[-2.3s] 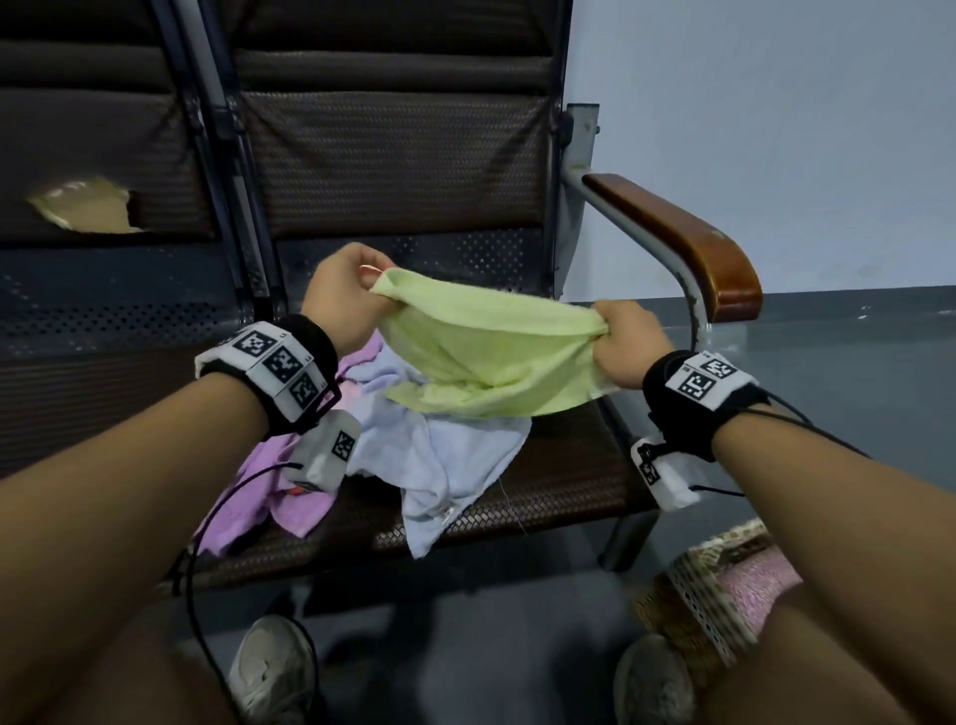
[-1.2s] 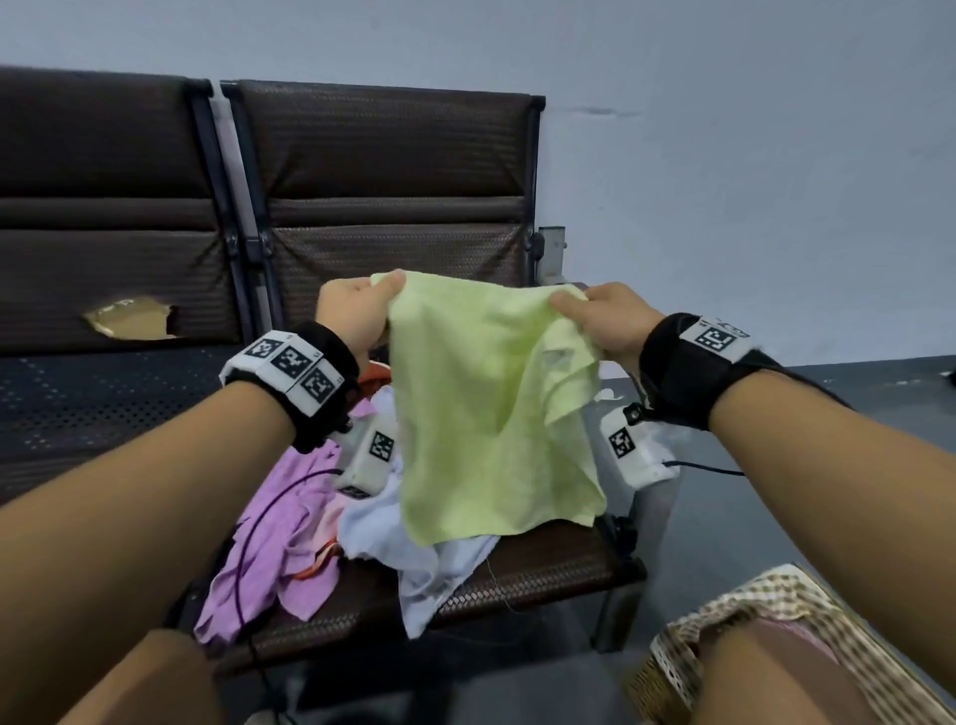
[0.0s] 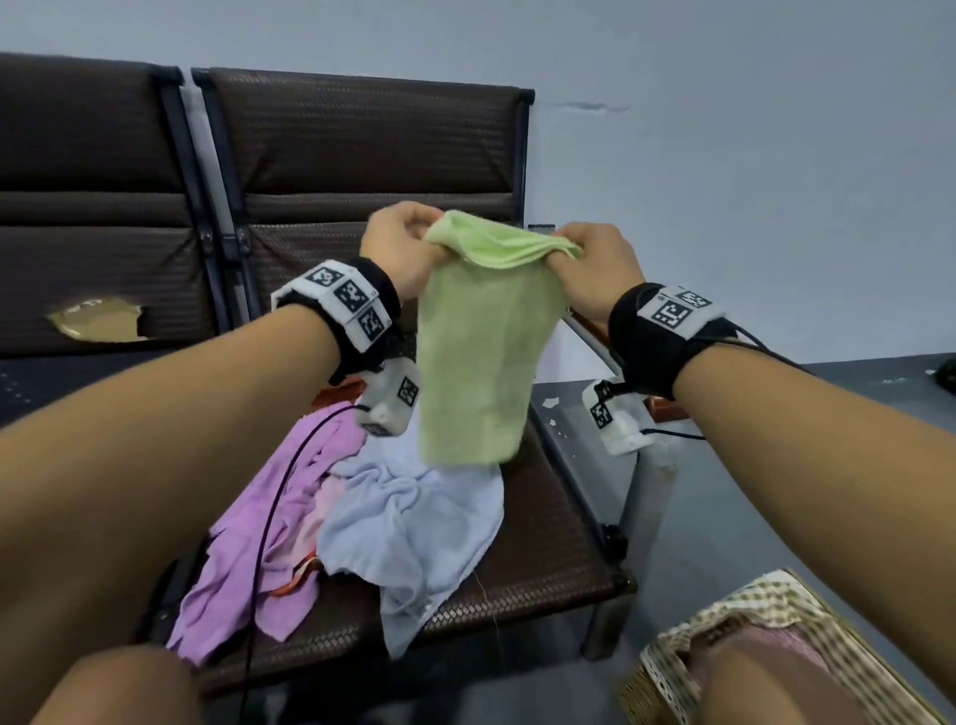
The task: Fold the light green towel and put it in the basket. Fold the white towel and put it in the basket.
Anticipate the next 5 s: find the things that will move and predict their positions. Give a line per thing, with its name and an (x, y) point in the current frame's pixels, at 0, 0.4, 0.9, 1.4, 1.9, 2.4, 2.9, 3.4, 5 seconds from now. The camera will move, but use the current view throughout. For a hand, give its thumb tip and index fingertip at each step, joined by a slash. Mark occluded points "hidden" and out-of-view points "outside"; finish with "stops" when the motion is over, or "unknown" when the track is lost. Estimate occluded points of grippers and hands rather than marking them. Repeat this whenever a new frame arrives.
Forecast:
light green towel: (481, 341) (472, 407) (463, 518) (467, 479) (462, 475) (473, 504) (480, 508) (538, 482) outside
left hand: (459, 252)/(449, 228) (426, 405)/(419, 399) (418, 528)/(429, 524) (426, 430)/(419, 420) (423, 532)/(439, 482) (436, 452)/(420, 467) (451, 457)/(423, 492) (525, 424)/(526, 421) (807, 638)/(811, 646)
right hand: (553, 253)/(536, 259) (518, 392)/(497, 395) (517, 520)/(506, 524) (511, 439)/(507, 434) (482, 544)/(478, 503) (483, 484)/(502, 508) (494, 497)/(505, 509) (540, 450)/(532, 446) (842, 666)/(852, 688)

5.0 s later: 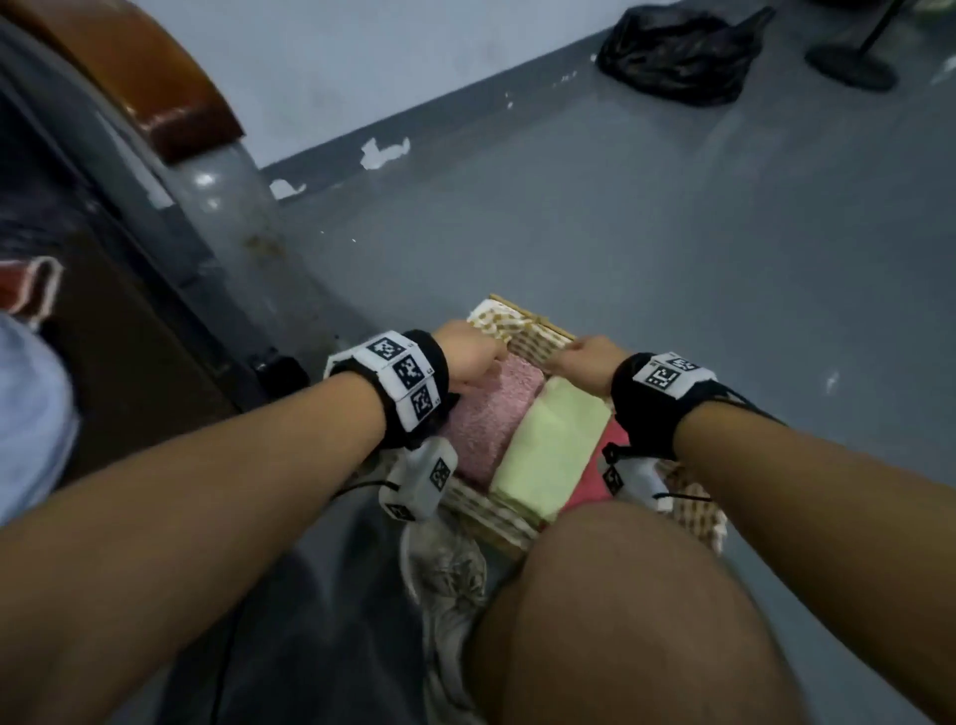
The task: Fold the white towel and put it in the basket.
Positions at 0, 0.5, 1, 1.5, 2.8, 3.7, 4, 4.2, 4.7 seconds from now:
white towel: (27, 419) (27, 419) outside outside outside outside outside outside outside
left hand: (504, 355)/(507, 361) outside outside outside outside outside outside outside outside
right hand: (539, 360)/(550, 373) outside outside/(13, 405) outside outside outside outside outside outside

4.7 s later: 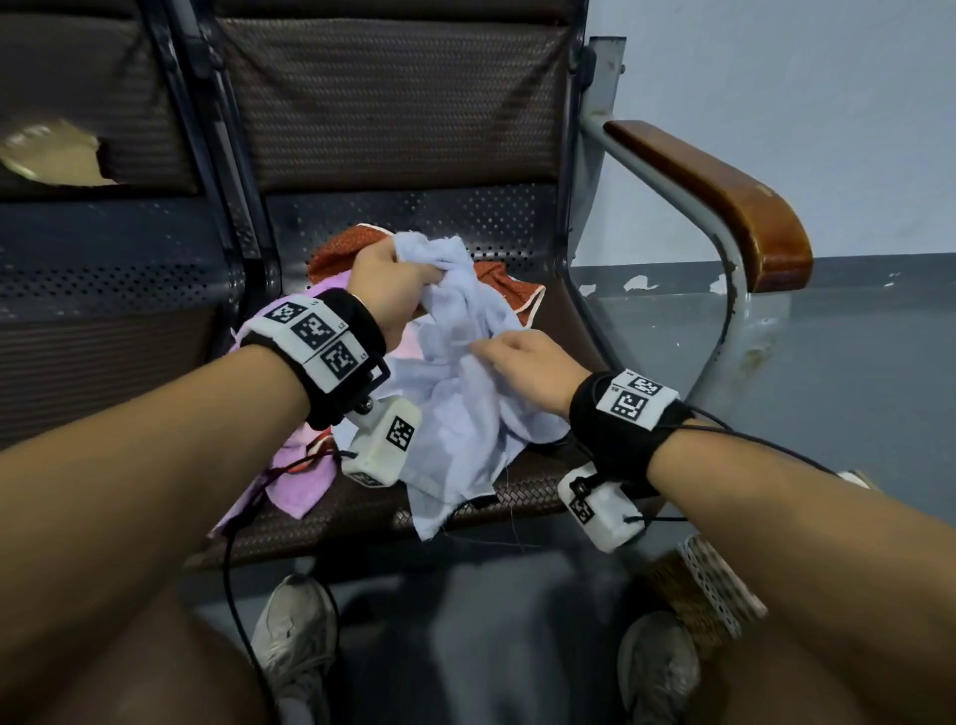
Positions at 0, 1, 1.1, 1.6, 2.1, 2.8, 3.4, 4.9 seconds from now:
white towel: (459, 374) (465, 360) (469, 361) (468, 357) (472, 342) (473, 325) (506, 264) (570, 327)
left hand: (437, 284)/(444, 267) (370, 286)/(401, 261) (390, 292)/(414, 282) (361, 249)/(386, 260) (343, 270)/(365, 250) (327, 256)/(345, 264) (342, 158)/(346, 136) (532, 164)/(545, 171)
right hand: (464, 341)/(491, 372) (544, 360)/(577, 385) (560, 324)/(581, 358) (554, 369)/(586, 387) (567, 347)/(580, 359) (594, 293)/(616, 303) (654, 127)/(677, 198) (587, 118)/(559, 122)

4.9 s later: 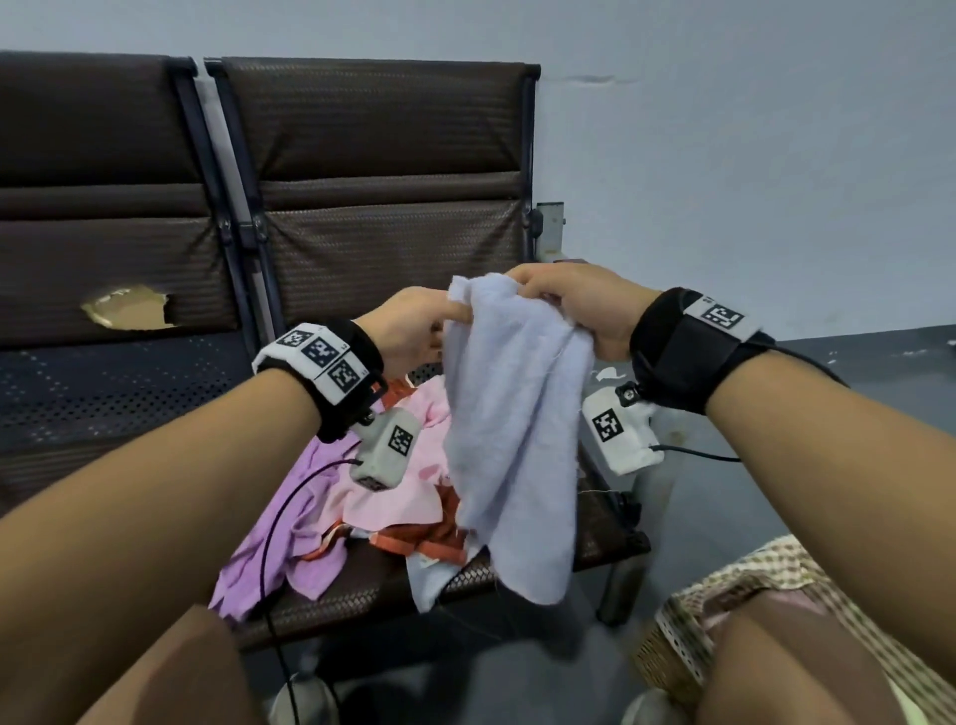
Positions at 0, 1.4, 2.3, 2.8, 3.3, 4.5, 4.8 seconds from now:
white towel: (515, 426) (491, 479) (491, 452) (497, 471) (498, 483) (882, 624) outside
left hand: (481, 324)/(492, 324) (443, 443)/(451, 440) (459, 510)/(469, 461) (457, 437)/(446, 445) (466, 439)/(438, 469) (856, 617)/(859, 610) outside
right hand: (510, 301)/(493, 305) (543, 464)/(534, 464) (512, 502)/(515, 462) (535, 463)/(551, 471) (539, 469)/(547, 479) (918, 573)/(898, 582) outside

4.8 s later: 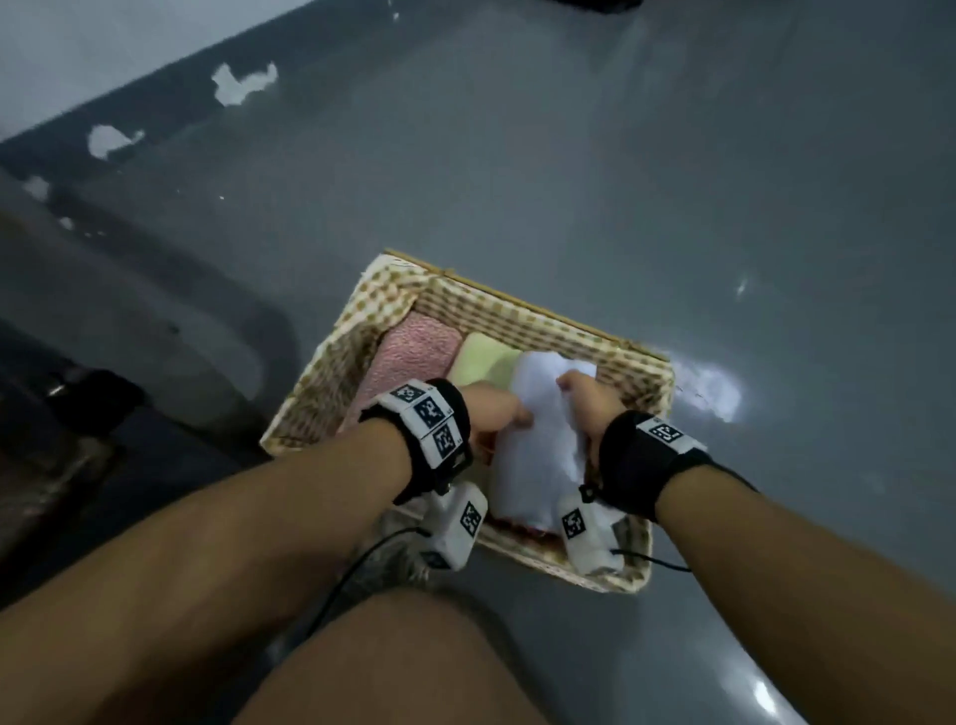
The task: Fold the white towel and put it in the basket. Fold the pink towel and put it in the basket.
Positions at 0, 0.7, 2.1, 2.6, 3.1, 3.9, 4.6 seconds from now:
left hand: (531, 423)/(523, 428) (491, 330)/(496, 336) outside outside unknown
right hand: (557, 380)/(554, 392) (489, 326)/(517, 358) outside outside outside outside unknown

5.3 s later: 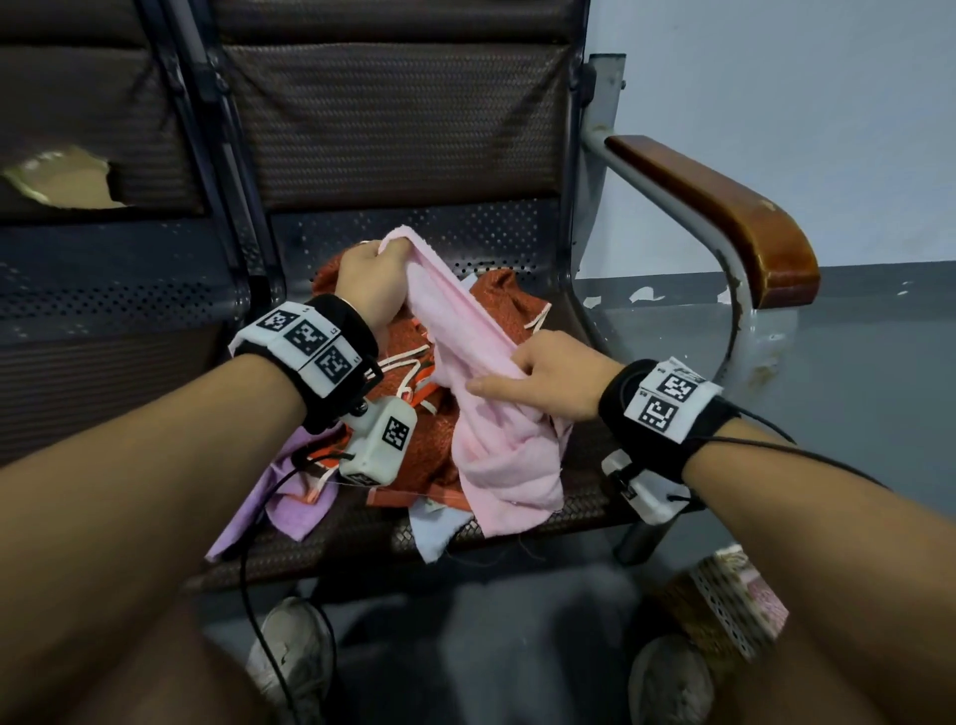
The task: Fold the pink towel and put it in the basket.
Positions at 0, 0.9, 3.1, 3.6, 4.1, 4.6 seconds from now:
pink towel: (490, 396) (505, 362) (502, 385) (511, 373) (510, 308) (529, 299)
left hand: (406, 249)/(421, 260) (369, 286)/(392, 286) (340, 304)/(343, 303) (375, 303)/(374, 311) (322, 110)/(324, 175) (548, 72)/(556, 134)
right hand: (468, 379)/(540, 394) (561, 296)/(587, 337) (584, 355)/(583, 366) (627, 296)/(624, 324) (639, 149)/(662, 215) (578, 56)/(552, 100)

